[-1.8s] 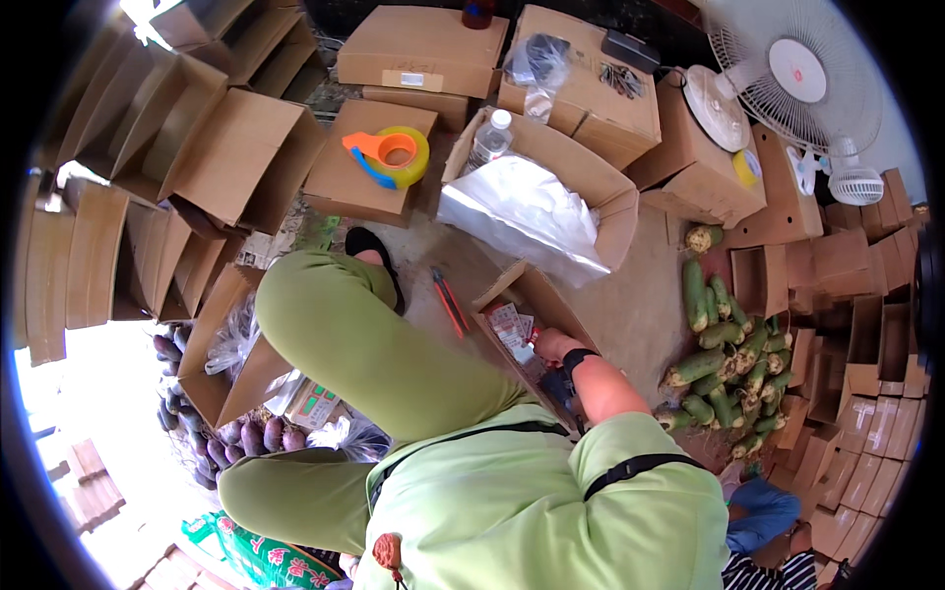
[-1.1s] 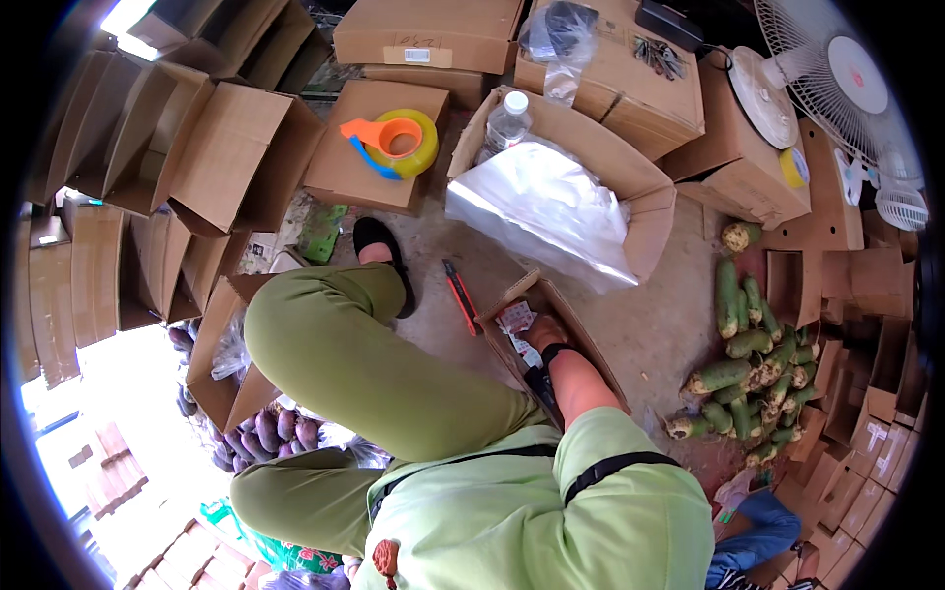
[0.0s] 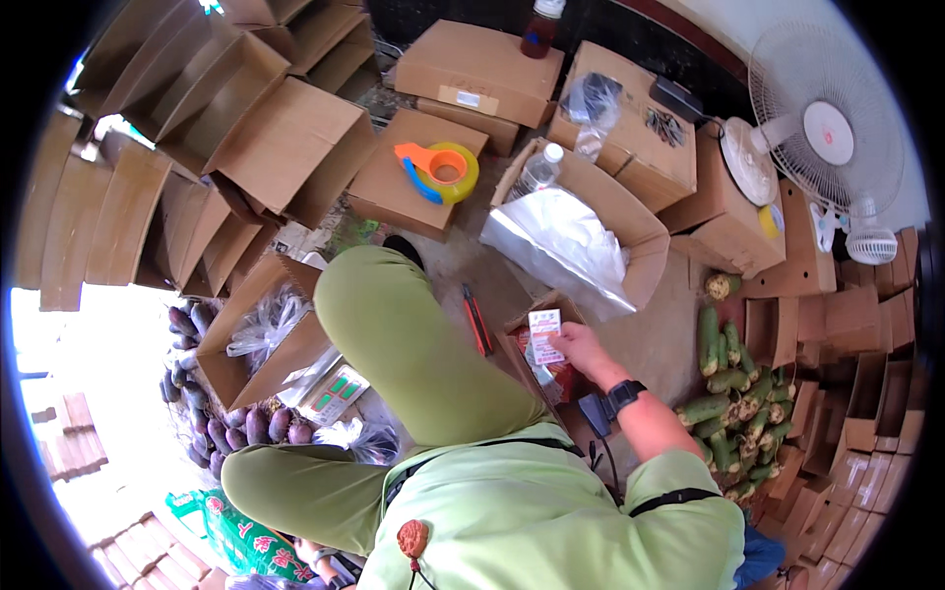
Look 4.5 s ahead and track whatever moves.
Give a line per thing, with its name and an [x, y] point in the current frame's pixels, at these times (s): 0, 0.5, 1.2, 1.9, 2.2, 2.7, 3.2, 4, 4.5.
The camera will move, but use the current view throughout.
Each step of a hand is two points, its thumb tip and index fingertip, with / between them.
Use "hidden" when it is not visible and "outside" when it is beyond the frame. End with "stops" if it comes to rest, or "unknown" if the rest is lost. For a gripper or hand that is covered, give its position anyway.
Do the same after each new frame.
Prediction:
red and white printed card: [545, 336] [303, 422] [233, 304] [202, 345] stops
left hand: [289, 479]/[269, 468] [254, 474]/[239, 449] [227, 393]/[219, 387] [238, 393]/[239, 393] [298, 415]/[301, 416] [316, 406]/[316, 397] [308, 375]/[310, 376] [289, 349]/[258, 322] [257, 381]/[228, 370]
right hand: [548, 336]/[546, 337] [336, 408]/[348, 399] [272, 298]/[274, 291] [319, 272]/[327, 266] [263, 257]/[268, 254] [238, 282]/[241, 284] [241, 276]/[238, 278] [253, 321]/[249, 319] [253, 299]/[226, 289]

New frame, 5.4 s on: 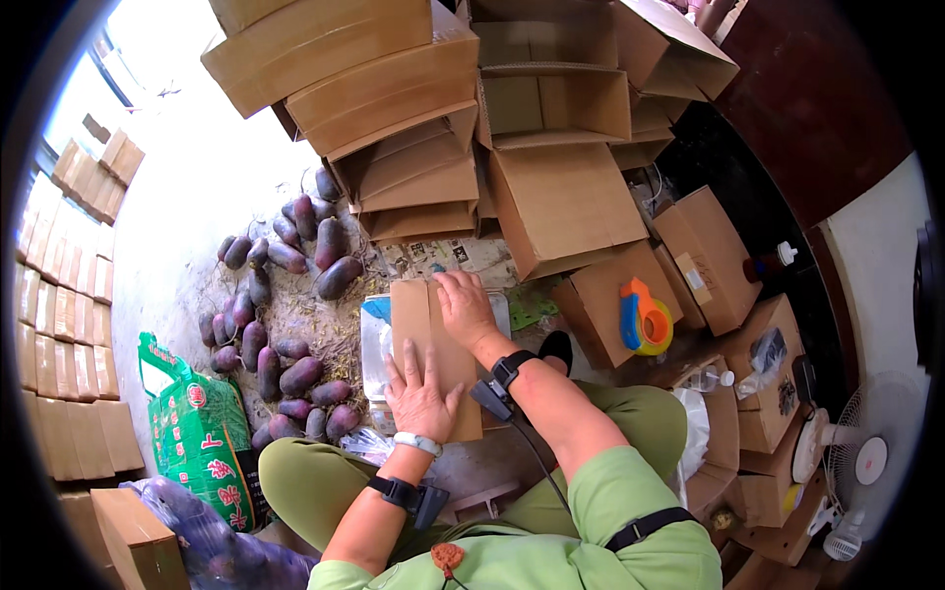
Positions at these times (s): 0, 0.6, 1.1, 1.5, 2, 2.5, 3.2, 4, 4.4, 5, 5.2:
small cardboard box: [434, 357] [429, 357] [430, 355] [433, 351] [430, 356] [441, 352] [426, 378] [428, 370] [428, 370] [438, 368] [426, 365]
blue and orange tape dispenser: [644, 319] [644, 319] [644, 319] [644, 319] [642, 315] [509, 325] [424, 321] [416, 319] [421, 313] [428, 314] [428, 314]
left hand: [458, 388]/[428, 347] [483, 448]/[443, 378] [475, 448]/[431, 377] [474, 445]/[431, 373] [478, 447]/[436, 378] [486, 437]/[446, 372] [355, 341]/[379, 338] [391, 312]/[393, 315] [375, 311]/[375, 313] [415, 324]/[404, 321] [399, 322]/[404, 312]
right hand: [441, 290]/[438, 274] [442, 285]/[440, 277] [444, 283]/[442, 279] [595, 300]/[606, 299] [625, 328]/[641, 329] [532, 319]/[530, 320] [443, 314]/[452, 311] [426, 313]/[446, 315] [425, 301]/[457, 308] [427, 300]/[468, 302] [429, 300]/[464, 302]

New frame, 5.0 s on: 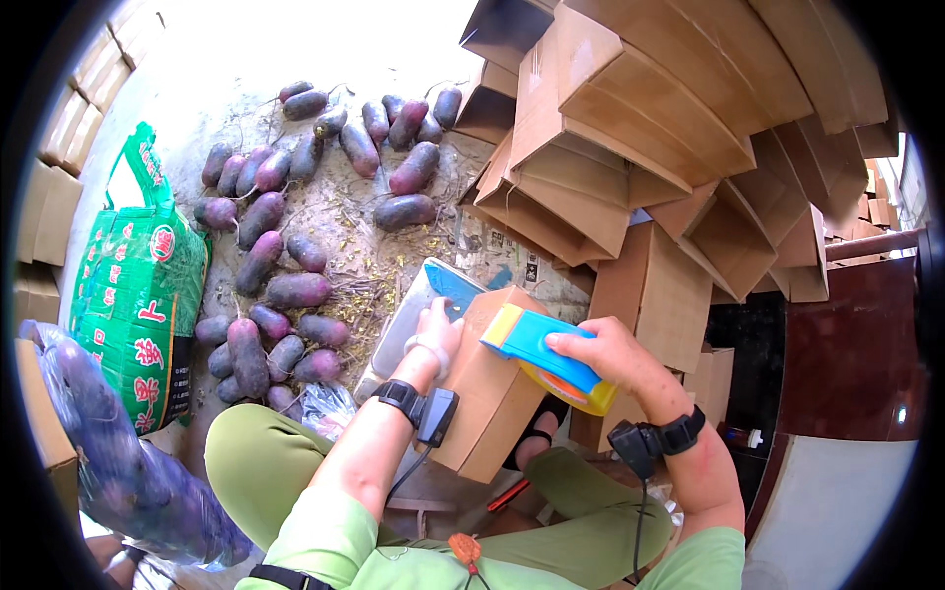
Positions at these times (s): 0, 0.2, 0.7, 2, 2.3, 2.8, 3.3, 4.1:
small cardboard box: [484, 389] [490, 389] [517, 405] [511, 381] [509, 382] [505, 385] [513, 395] [500, 386]
blue and orange tape dispenser: [546, 355] [549, 357] [564, 363] [622, 422] [596, 403] [581, 402] [618, 465] [548, 484]
left hand: [460, 315]/[448, 304] [458, 311]/[462, 300] [489, 389]/[484, 364] [499, 437]/[498, 384] [500, 436]/[499, 383] [500, 432]/[502, 381] [525, 432]/[516, 392] [459, 385]/[459, 384]
right hand: [554, 342]/[569, 355] [555, 342]/[568, 355] [546, 334]/[556, 342] [619, 425]/[612, 421] [584, 400]/[584, 398] [549, 376]/[559, 368] [618, 464]/[615, 453] [557, 481]/[558, 467]

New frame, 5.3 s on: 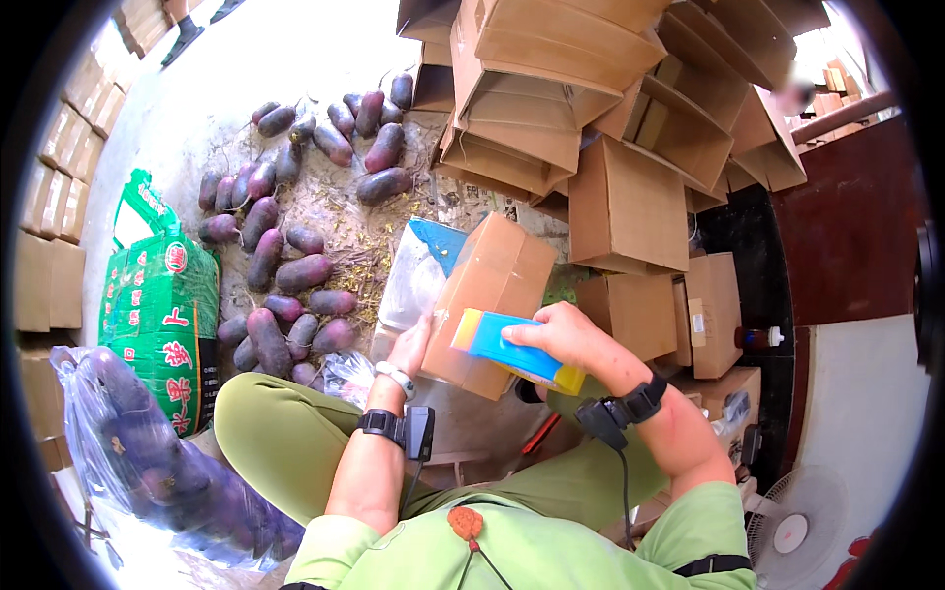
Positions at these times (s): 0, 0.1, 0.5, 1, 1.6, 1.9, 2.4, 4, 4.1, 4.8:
small cardboard box: [489, 304] [483, 301] [491, 301] [476, 303] [471, 303] stops
blue and orange tape dispenser: [517, 348] [514, 346] [517, 347] [595, 402] [550, 378] [532, 369] [543, 372] [588, 382] [589, 380] [551, 363]
left hand: [424, 317]/[434, 321] [417, 319]/[425, 326] [463, 371]/[444, 300] [450, 368]/[435, 295] [454, 371]/[432, 296] [453, 372]/[432, 297] [459, 369]/[433, 295] [463, 326]/[472, 322] [469, 330]/[482, 328] [475, 351]/[493, 341]
right hand: [509, 336]/[532, 338] [507, 334]/[529, 335] [507, 339]/[522, 337] [614, 410]/[609, 400] [552, 378]/[560, 372] [528, 366]/[541, 366] [503, 369]/[502, 354] [611, 405]/[600, 352] [612, 404]/[601, 349] [567, 371]/[567, 350]

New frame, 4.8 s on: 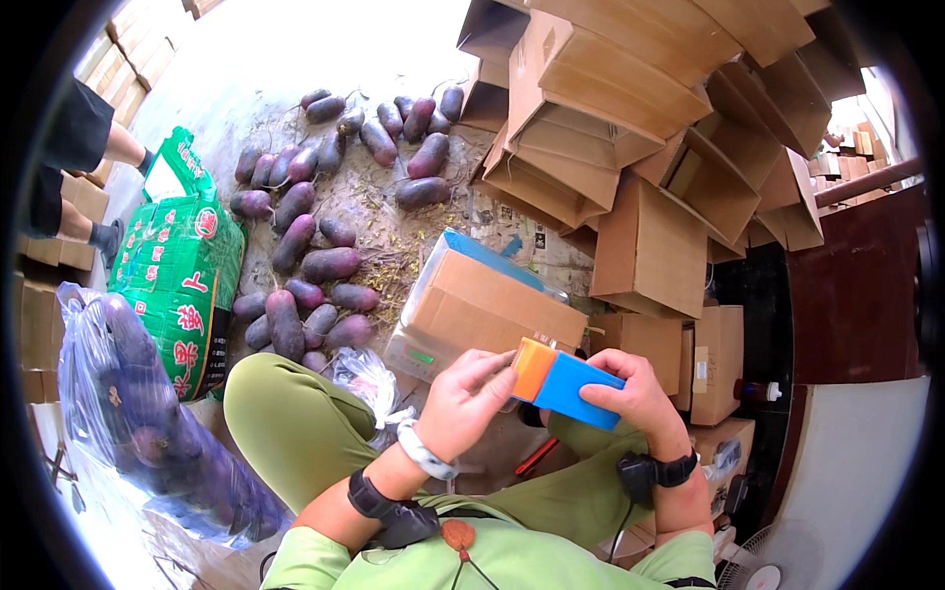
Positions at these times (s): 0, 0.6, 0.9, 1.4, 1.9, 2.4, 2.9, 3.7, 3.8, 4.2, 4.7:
small cardboard box: [493, 314] [493, 314] [493, 314] [493, 314] [493, 314] [480, 319] [487, 320] [511, 321] [515, 321] [509, 320] [533, 317]
blue and orange tape dispenser: [569, 385] [495, 357] [489, 318] [505, 302] [490, 304] [489, 305] [501, 302] [645, 357] [637, 358] [637, 360] [644, 368]
left hand: [501, 364]/[516, 357] [461, 333]/[467, 331] [410, 277]/[410, 277] [355, 256]/[356, 259] [395, 286]/[394, 287] [412, 297]/[396, 292] [419, 294]/[429, 292] unknown
right hand: [583, 394]/[584, 375] [536, 381]/[542, 362] [538, 344]/[547, 331] [540, 318]/[558, 320] [517, 316]/[547, 318] [515, 314]/[547, 318] [503, 311]/[533, 309] [623, 370]/[624, 364] [617, 370]/[621, 366] [593, 363]/[603, 364] [589, 368]/[586, 365]

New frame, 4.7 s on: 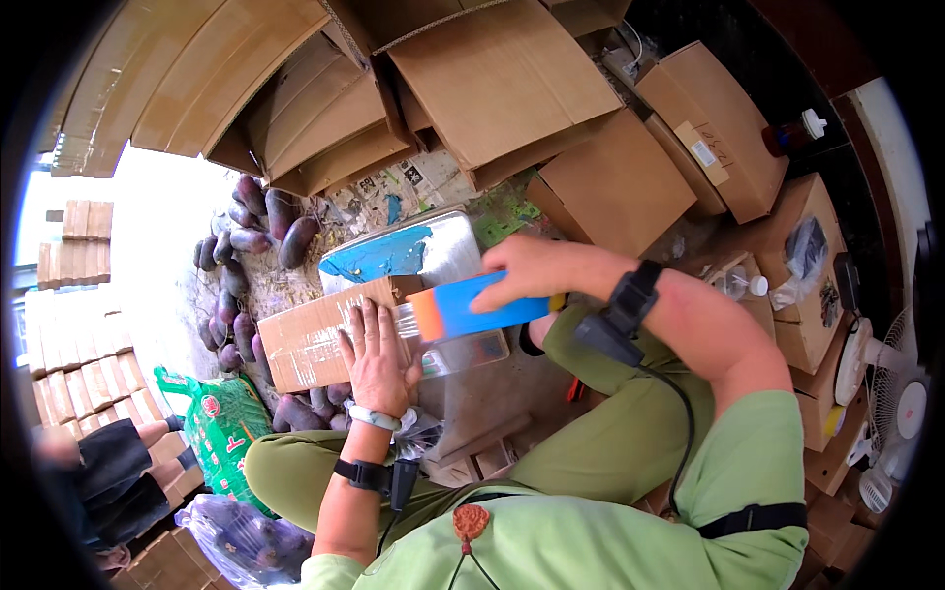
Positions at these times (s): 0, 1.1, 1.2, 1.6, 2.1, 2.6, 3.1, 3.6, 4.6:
small cardboard box: [343, 335] [325, 335] [322, 340] [318, 350] [296, 354] [291, 360] [294, 361] [320, 335] [314, 350]
blue and orange tape dispenser: [481, 305] [457, 302] [446, 308] [447, 310] [651, 204] [639, 214] stops
left hand: [413, 358]/[377, 306] [420, 357]/[384, 307] [418, 357]/[384, 307] [419, 354]/[384, 306] [428, 354]/[392, 304] [438, 364]/[396, 300] [289, 324]/[286, 314] [305, 332]/[323, 312] [327, 378]/[355, 345]
right hand: [482, 308]/[502, 288] [449, 300]/[463, 280] [445, 295]/[455, 277] [447, 289]/[463, 275] [640, 213]/[652, 203] [389, 300]/[398, 282] [411, 283]/[404, 282] [428, 242]/[421, 242] [368, 298]/[382, 277]

